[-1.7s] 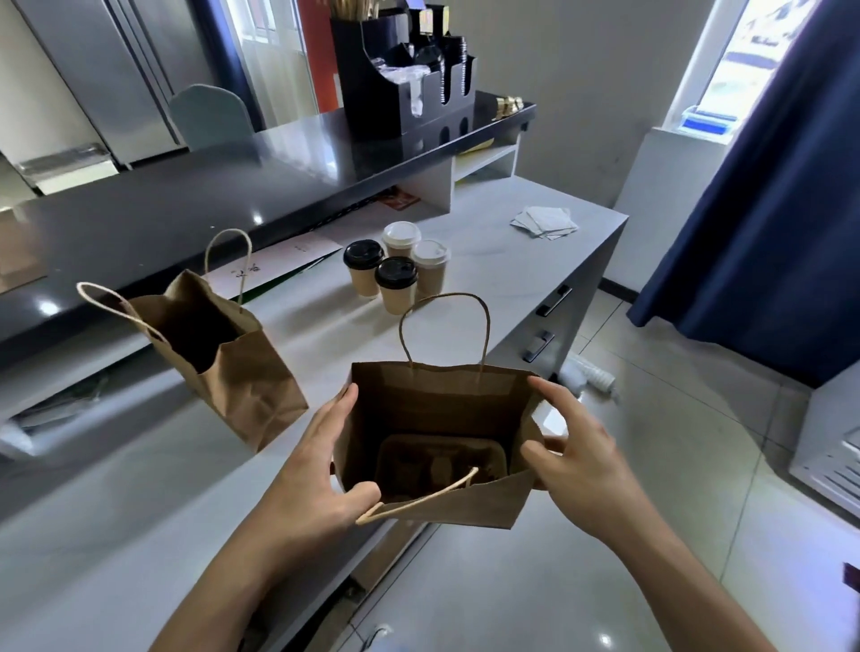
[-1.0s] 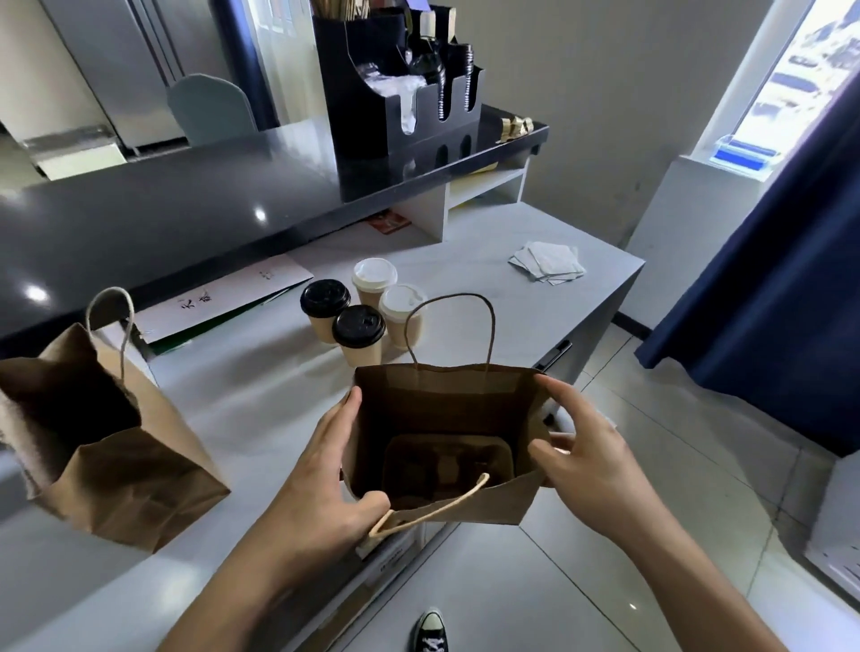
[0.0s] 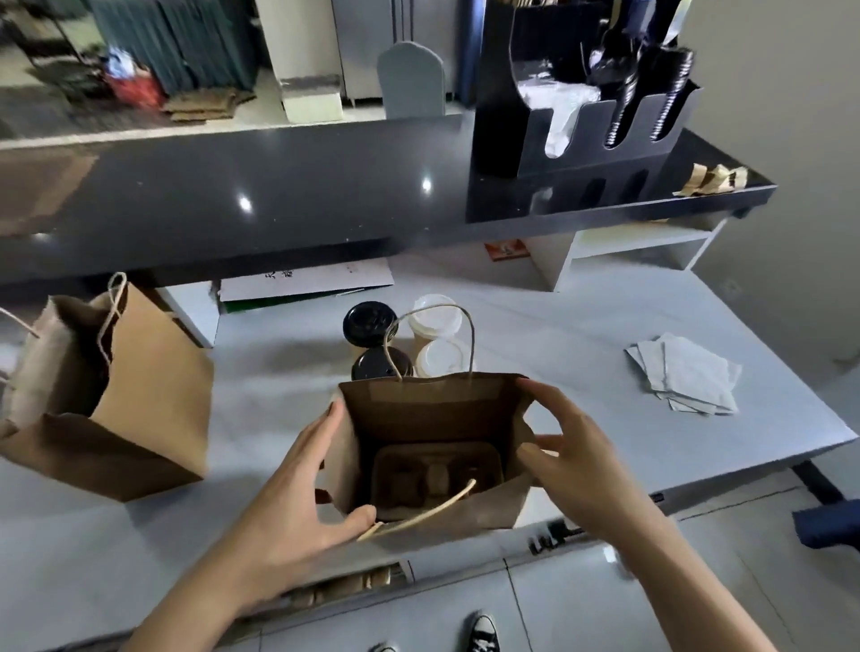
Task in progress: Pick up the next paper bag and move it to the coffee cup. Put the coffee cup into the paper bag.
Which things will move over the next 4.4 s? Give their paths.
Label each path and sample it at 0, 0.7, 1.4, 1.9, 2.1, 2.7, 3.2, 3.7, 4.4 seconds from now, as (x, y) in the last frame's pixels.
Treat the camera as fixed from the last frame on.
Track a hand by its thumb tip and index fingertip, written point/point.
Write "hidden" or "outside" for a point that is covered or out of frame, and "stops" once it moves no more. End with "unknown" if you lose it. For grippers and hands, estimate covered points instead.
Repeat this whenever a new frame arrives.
brown paper bag with cup tray: (433, 454) (439, 447) (431, 430) (422, 432) (418, 434) (418, 441) (417, 437) (419, 457) (408, 442)
white-lidded paper coffee cup: (442, 359) (442, 359) (442, 359) (442, 359) (442, 359) (455, 361) (483, 267) (422, 364) (384, 458)
left hand: (374, 509)/(343, 395) (364, 458)/(370, 394) (393, 482)/(377, 423) (387, 504)/(366, 419) (389, 507)/(364, 410) (391, 513)/(365, 405) (392, 509)/(349, 384) (394, 511)/(344, 381) (394, 513)/(336, 384)
right hand: (529, 445)/(514, 377) (511, 418)/(490, 366) (496, 391)/(485, 377) (463, 358)/(456, 322) (461, 380)/(445, 331) (471, 384)/(454, 330) (502, 282)/(508, 212) (449, 400)/(413, 301) (391, 493)/(348, 430)

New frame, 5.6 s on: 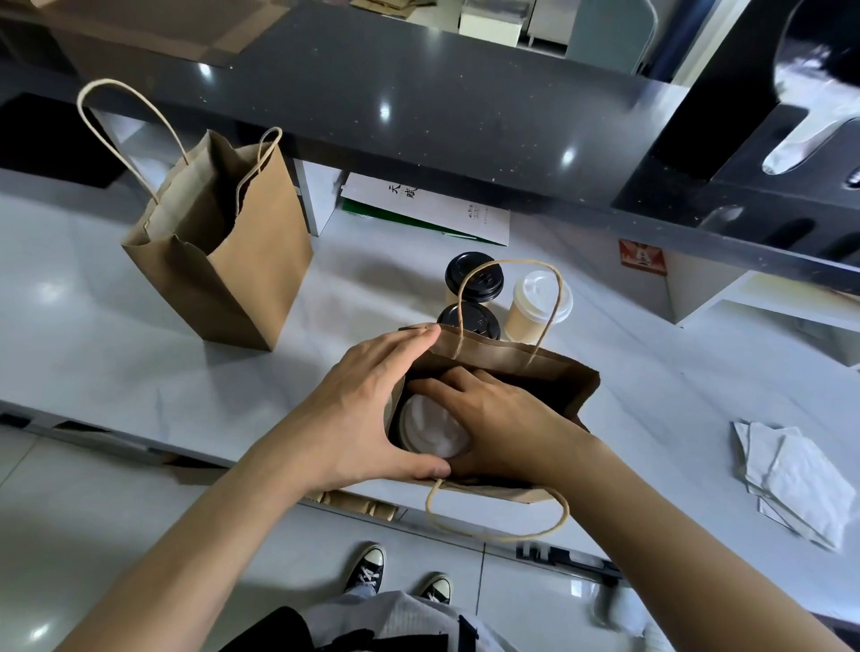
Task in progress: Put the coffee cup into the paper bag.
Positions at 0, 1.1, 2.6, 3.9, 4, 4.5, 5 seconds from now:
white-lidded paper coffee cup: (537, 305) (537, 305) (613, 291) (545, 402) (531, 411) (515, 425) (522, 432)
left hand: (444, 475)/(440, 327) (448, 473)/(444, 329) (448, 462)/(451, 336) (446, 473)/(447, 340) (447, 473)/(449, 341) (447, 474)/(450, 345) (452, 478)/(455, 346)
right hand: (428, 463)/(410, 374) (576, 325)/(582, 309) (597, 312)/(659, 259) (531, 454)/(541, 364) (527, 459)/(528, 371) (516, 448)/(523, 379) (524, 449)/(526, 386)

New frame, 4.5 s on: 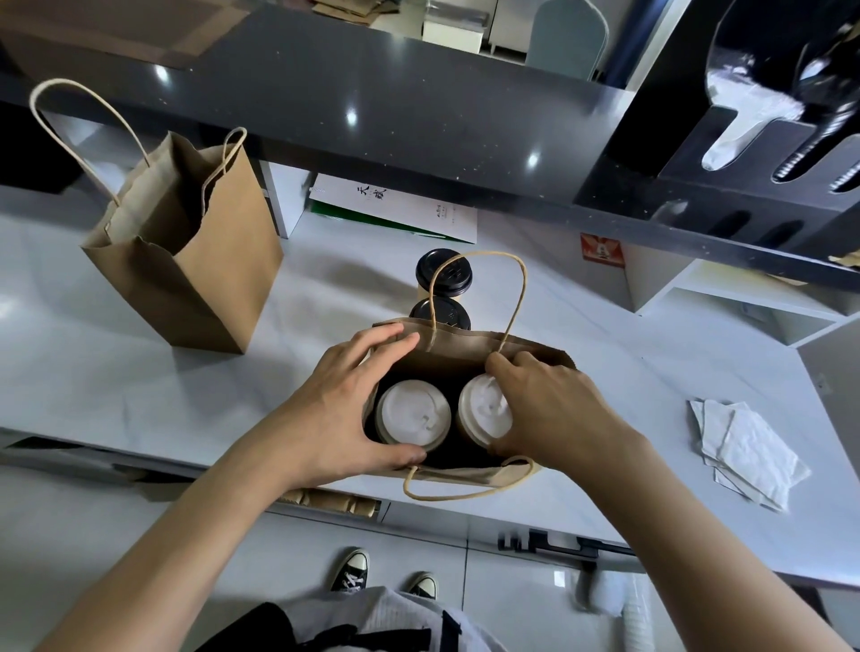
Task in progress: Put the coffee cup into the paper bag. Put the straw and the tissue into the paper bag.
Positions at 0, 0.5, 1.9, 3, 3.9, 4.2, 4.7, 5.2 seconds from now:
brown paper bag with cup tray: (462, 403) (462, 403) (475, 420) (768, 536) (771, 394) (775, 369) (797, 357) (843, 316)
white-lidded paper coffee cup: (413, 415) (413, 415) (424, 422) (703, 531) (732, 397) (741, 369) (775, 351) (816, 323)
white-lidded paper coffee cup: (486, 410) (494, 416) (501, 437) (796, 552) (801, 406) (806, 378) (836, 359) outside
left hand: (423, 458)/(421, 334) (427, 461)/(425, 335) (428, 474)/(446, 350) (706, 580)/(691, 440) (723, 429)/(701, 330) (724, 388)/(699, 304) (731, 346)/(704, 311) (816, 250)/(818, 221)
right hand: (488, 431)/(492, 366) (496, 432)/(496, 373) (571, 426)/(565, 400) (843, 525)/(811, 482) (816, 395)/(795, 367) (816, 372)/(794, 345) (826, 347)/(800, 328) outside

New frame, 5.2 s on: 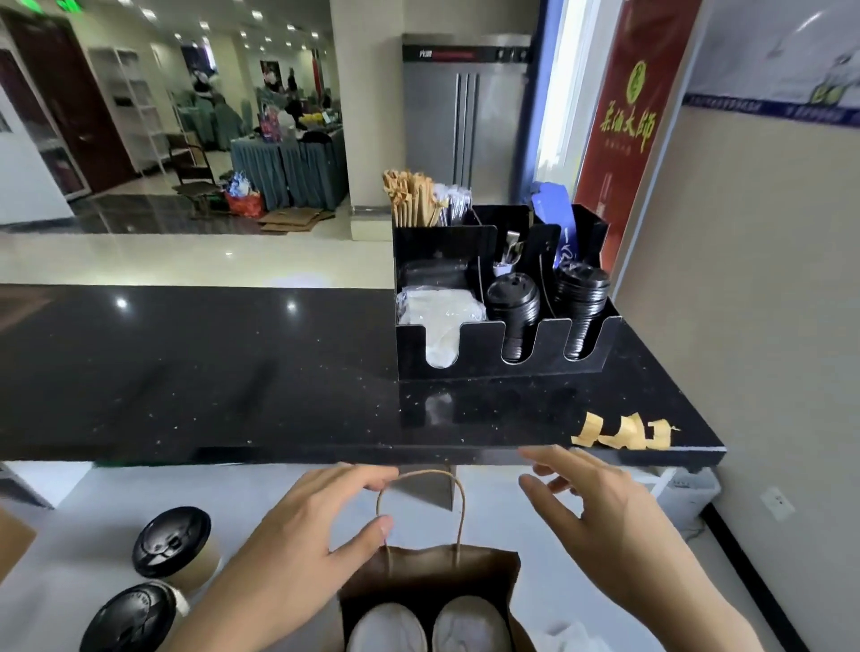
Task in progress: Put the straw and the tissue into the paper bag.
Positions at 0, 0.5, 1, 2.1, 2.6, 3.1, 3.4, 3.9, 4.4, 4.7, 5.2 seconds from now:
wrapped black straws: hidden hidden hidden hidden hidden hidden (452, 192) (467, 182) (472, 189) (471, 190) (469, 160)
left hand: (393, 518)/(406, 474) (458, 363)/(475, 322) (480, 243)/(489, 208) (444, 240)/(453, 219) (448, 240)/(454, 217) (448, 241)/(454, 217) (449, 246)/(453, 223) (460, 232)/(466, 213) (462, 197)/(463, 179) (476, 199)/(467, 186) (470, 168)/(471, 165)
right hand: (520, 474)/(512, 443) (511, 311)/(504, 298) (488, 219)/(483, 221) (442, 223)/(440, 216) (449, 210)/(452, 209) (441, 209)/(445, 203) (455, 188)/(452, 199) (468, 176)/(469, 180) (482, 170)/(473, 168) (473, 163)/(478, 169) (464, 153)/(463, 130)

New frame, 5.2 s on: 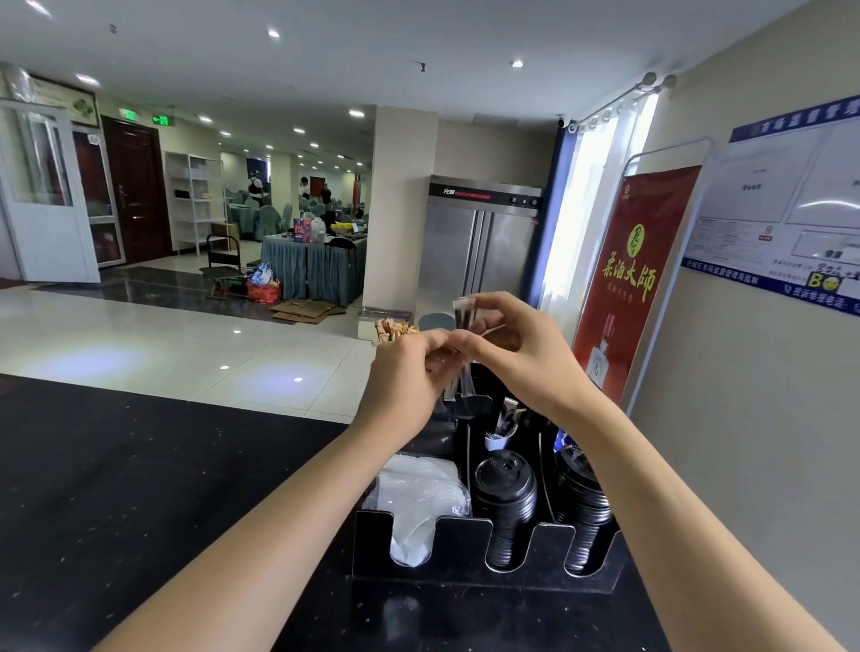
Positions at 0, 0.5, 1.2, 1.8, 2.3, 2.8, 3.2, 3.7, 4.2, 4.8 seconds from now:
wrapped black straws: (464, 343) (419, 357) outside outside outside outside hidden hidden hidden hidden
left hand: (464, 349)/(466, 345) (446, 391)/(440, 402) outside outside outside outside outside outside outside outside
right hand: (458, 339)/(459, 312) (450, 424)/(454, 399) outside outside outside outside outside outside outside outside

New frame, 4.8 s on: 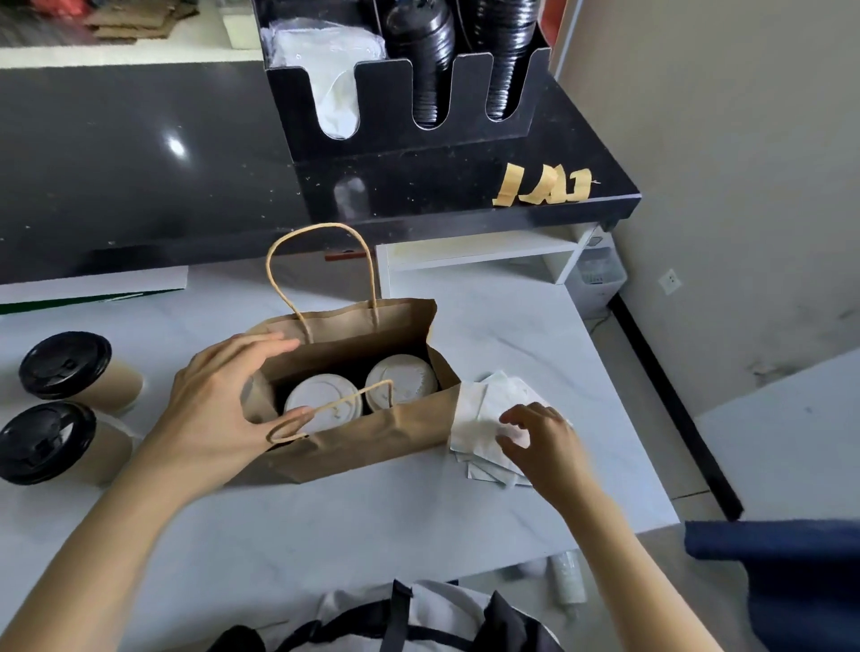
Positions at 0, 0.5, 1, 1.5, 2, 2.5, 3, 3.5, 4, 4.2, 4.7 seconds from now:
white tissue: (505, 423) (508, 416) (509, 415) (513, 406) (502, 311) (336, 307) (329, 380) (339, 374) (339, 374) (339, 374) hidden
left hand: (310, 412)/(300, 345) (308, 413)/(301, 348) (304, 412)/(299, 350) (301, 414)/(296, 350) (316, 424)/(300, 341) (316, 432)/(289, 319) (315, 425)/(286, 320) (267, 378)/(261, 331) (291, 449)/(262, 394) (286, 436)/(264, 396) (274, 406)/(233, 387)
right hand: (501, 442)/(502, 426) (507, 432)/(500, 424) (501, 452)/(501, 448) (528, 402)/(550, 428) (510, 304)/(503, 315) (366, 341)/(340, 329) (348, 399)/(327, 385) (420, 307)/(418, 308) (426, 360)/(414, 364) (414, 392)/(410, 369) (429, 363)/(436, 355)

